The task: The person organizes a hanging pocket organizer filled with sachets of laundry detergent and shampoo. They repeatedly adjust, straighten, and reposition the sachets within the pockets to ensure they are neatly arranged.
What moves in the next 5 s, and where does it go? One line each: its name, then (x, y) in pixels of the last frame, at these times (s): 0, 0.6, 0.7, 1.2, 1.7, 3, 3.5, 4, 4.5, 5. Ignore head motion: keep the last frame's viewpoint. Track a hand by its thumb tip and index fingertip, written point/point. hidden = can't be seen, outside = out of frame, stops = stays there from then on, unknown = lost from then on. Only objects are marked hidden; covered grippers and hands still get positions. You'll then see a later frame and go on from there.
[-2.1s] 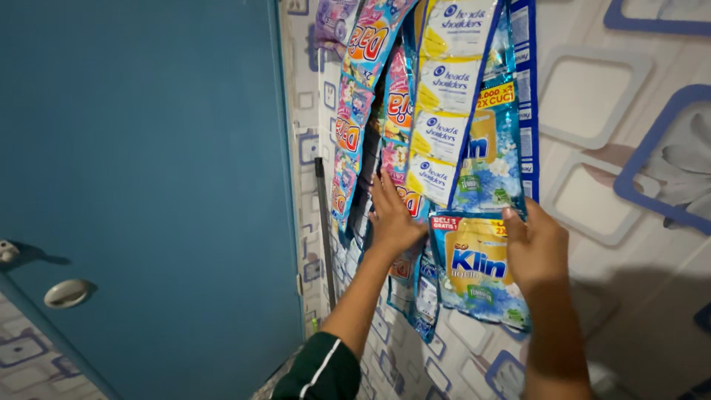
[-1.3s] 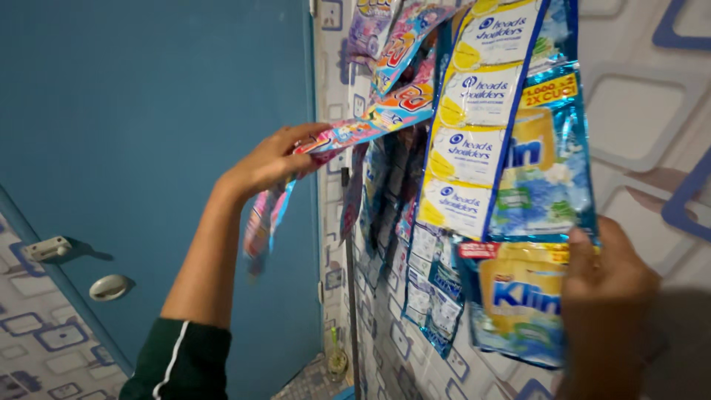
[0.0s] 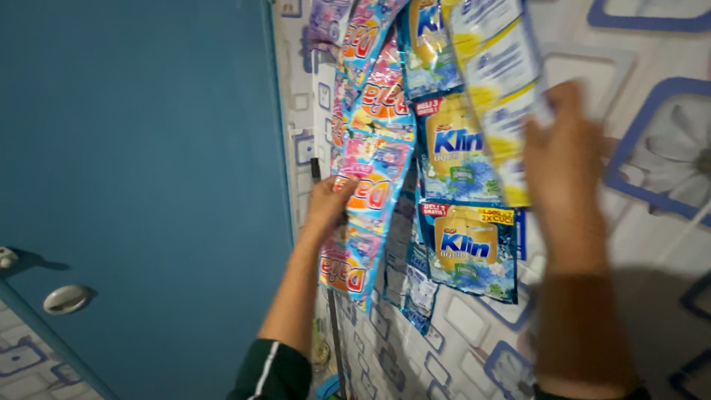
yellow and white Head & Shoulders sachet strip: (498, 83) (523, 71) (525, 71) (522, 61) (516, 65) (493, 54) (497, 40) stops
blue and gold Klin detergent sachet strip: (458, 150) (458, 150) (458, 150) (465, 140) (441, 138) (459, 145) (465, 140) stops
pink Daia detergent sachet strip: (343, 111) (343, 111) (343, 111) (343, 111) (343, 111) (343, 111) (343, 111) (348, 104) (354, 105) (361, 83)
pink Daia detergent sachet strip: (372, 167) (382, 155) (382, 155) (382, 155) (382, 155) (382, 156) (376, 158) (377, 154) (372, 163) (369, 176)
left hand: (356, 179)/(358, 187) (431, 167)/(379, 144) (479, 165)/(420, 136) (512, 164)/(490, 99) (480, 151)/(495, 131) (376, 136)/(351, 115) (359, 135)/(353, 135) (352, 91)/(325, 70) (343, 116)/(332, 66) (366, 127)/(369, 77)
right hand: (525, 120)/(547, 100) (557, 122)/(576, 108) (558, 122)/(577, 105) (555, 121)/(552, 82) (542, 135)/(547, 96) (495, 160)/(510, 133) (404, 165)/(422, 134) (400, 155)/(407, 119) (382, 153)/(365, 120) (383, 143)/(374, 121)

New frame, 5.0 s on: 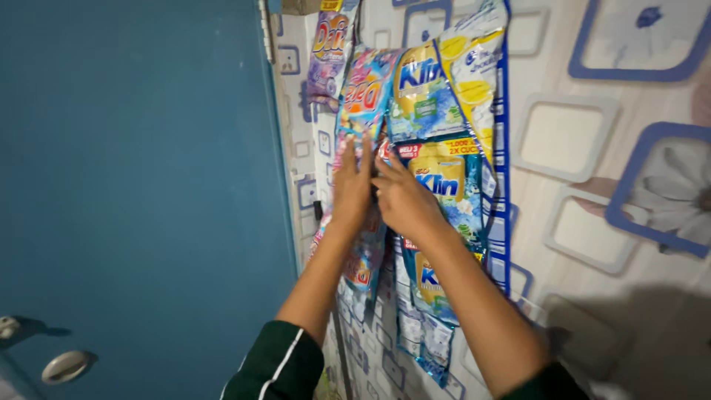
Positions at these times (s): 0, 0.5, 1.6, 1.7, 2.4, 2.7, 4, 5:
yellow and white Head & Shoulders sachet strip: (478, 100) (480, 109) (478, 104) (475, 103) (450, 136) (444, 137) (463, 144) (418, 142)
blue and gold Klin detergent sachet strip: (442, 187) (439, 197) (415, 197) (416, 196) (396, 195) (386, 197) (408, 201) (385, 231)
pink Daia detergent sachet strip: (349, 156) (378, 209) stops
pink Daia detergent sachet strip: (370, 228) (365, 279) (365, 279) (365, 279) (365, 279) (365, 279) (365, 279) hidden
left hand: (366, 180)/(366, 136) (392, 167)/(391, 151) (379, 158)/(380, 160) (378, 158)/(380, 159) (372, 155)/(371, 160) (365, 171)/(378, 179) (397, 324)/(387, 319) (449, 248)/(423, 207)
right hand: (382, 195)/(373, 175) (453, 217)/(483, 175) (471, 194)/(499, 168) (468, 186)/(490, 169) (455, 197)/(480, 170) (434, 205)/(479, 172) (429, 319)/(438, 323) (504, 256)/(523, 224)

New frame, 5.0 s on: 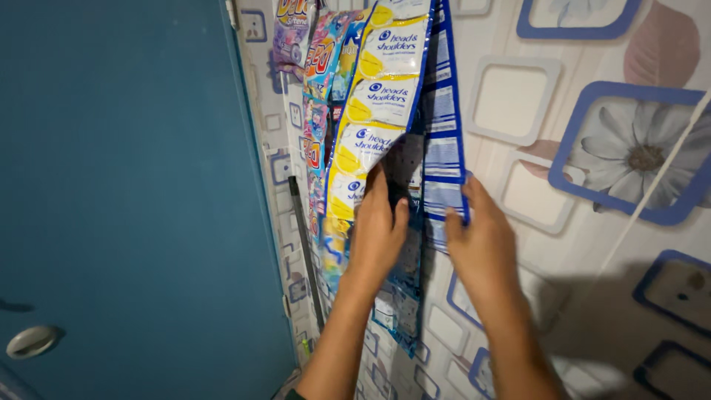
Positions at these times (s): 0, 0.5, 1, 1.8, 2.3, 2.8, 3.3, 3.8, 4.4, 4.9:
yellow and white Head & Shoulders sachet strip: (383, 102) (381, 107) (360, 100) (383, 108) (374, 112) (381, 106) (391, 100) (396, 101) (372, 73) (372, 73)
blue and gold Klin detergent sachet strip: (339, 183) (335, 162) (306, 185) (338, 148) (338, 148) (338, 148) (350, 150) (346, 155) stops
pink Daia detergent sachet strip: (314, 139) (314, 139) (314, 139) (314, 139) (314, 139) (314, 139) (301, 118) (291, 136) (228, 101) (243, 86)
left hand: (403, 201)/(379, 161) (397, 198)/(384, 175) (361, 190)/(357, 192) (370, 207)/(371, 191) (360, 166)/(349, 162) (333, 150)/(339, 162) (324, 132)/(303, 134) (288, 129)/(285, 127) (295, 150)/(296, 147) (281, 50)/(300, 60)
right hand: (452, 205)/(471, 174) (401, 219)/(420, 197) (424, 222)/(422, 197) (424, 193)/(417, 180) (382, 148)/(407, 128) (384, 152)/(406, 134) (407, 145)/(421, 135) (407, 149)/(423, 129) (295, 69)/(294, 66) (330, 1)/outside

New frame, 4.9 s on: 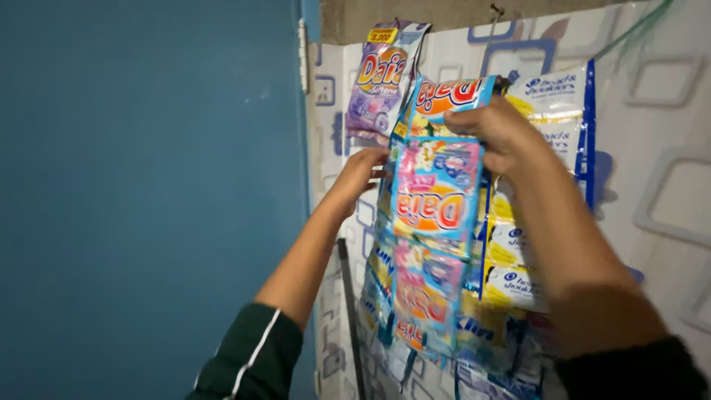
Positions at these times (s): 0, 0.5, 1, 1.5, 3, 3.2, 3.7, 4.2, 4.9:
pink Daia detergent sachet strip: (433, 206) (463, 161) (450, 156) (523, 178) (568, 192) (559, 213) (542, 274) (518, 299) (499, 286)
left hand: (379, 148)/(392, 157) (480, 35)/(487, 48) (460, 44)/(476, 49) (539, 2)/(541, 20) (562, 130)/(572, 66) (581, 217)/(584, 165) (507, 387)/(493, 366) outside outside
right hand: (450, 111)/(439, 105) (500, 22)/(492, 44) (513, 39)/(495, 50) (617, 7)/(604, 16) (607, 172)/(631, 153) (587, 234)/(613, 203) (558, 398)/(547, 387) outside/(704, 392) (593, 363)/(573, 347)

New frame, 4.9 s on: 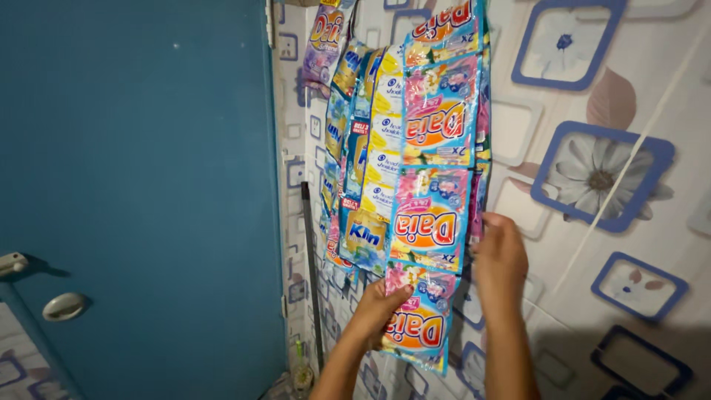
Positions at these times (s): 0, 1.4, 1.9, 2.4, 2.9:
yellow and white Head & Shoulders sachet strip: (384, 131) (371, 118) (340, 112) (357, 126) (374, 127)
blue and gold Klin detergent sachet strip: (358, 161) (358, 161) (358, 161) (358, 161) (405, 163)
pink Daia detergent sachet strip: (433, 172) (449, 162) (447, 159) (436, 163) (441, 163)
left hand: (412, 290)/(416, 288) (342, 185)/(349, 182) (280, 159)/(281, 152) (329, 202)/(344, 202) (384, 201)/(393, 206)
right hand: (491, 228)/(482, 221) (463, 221)/(475, 221) (462, 220)/(477, 216) (517, 167)/(534, 149) (469, 145)/(483, 114)

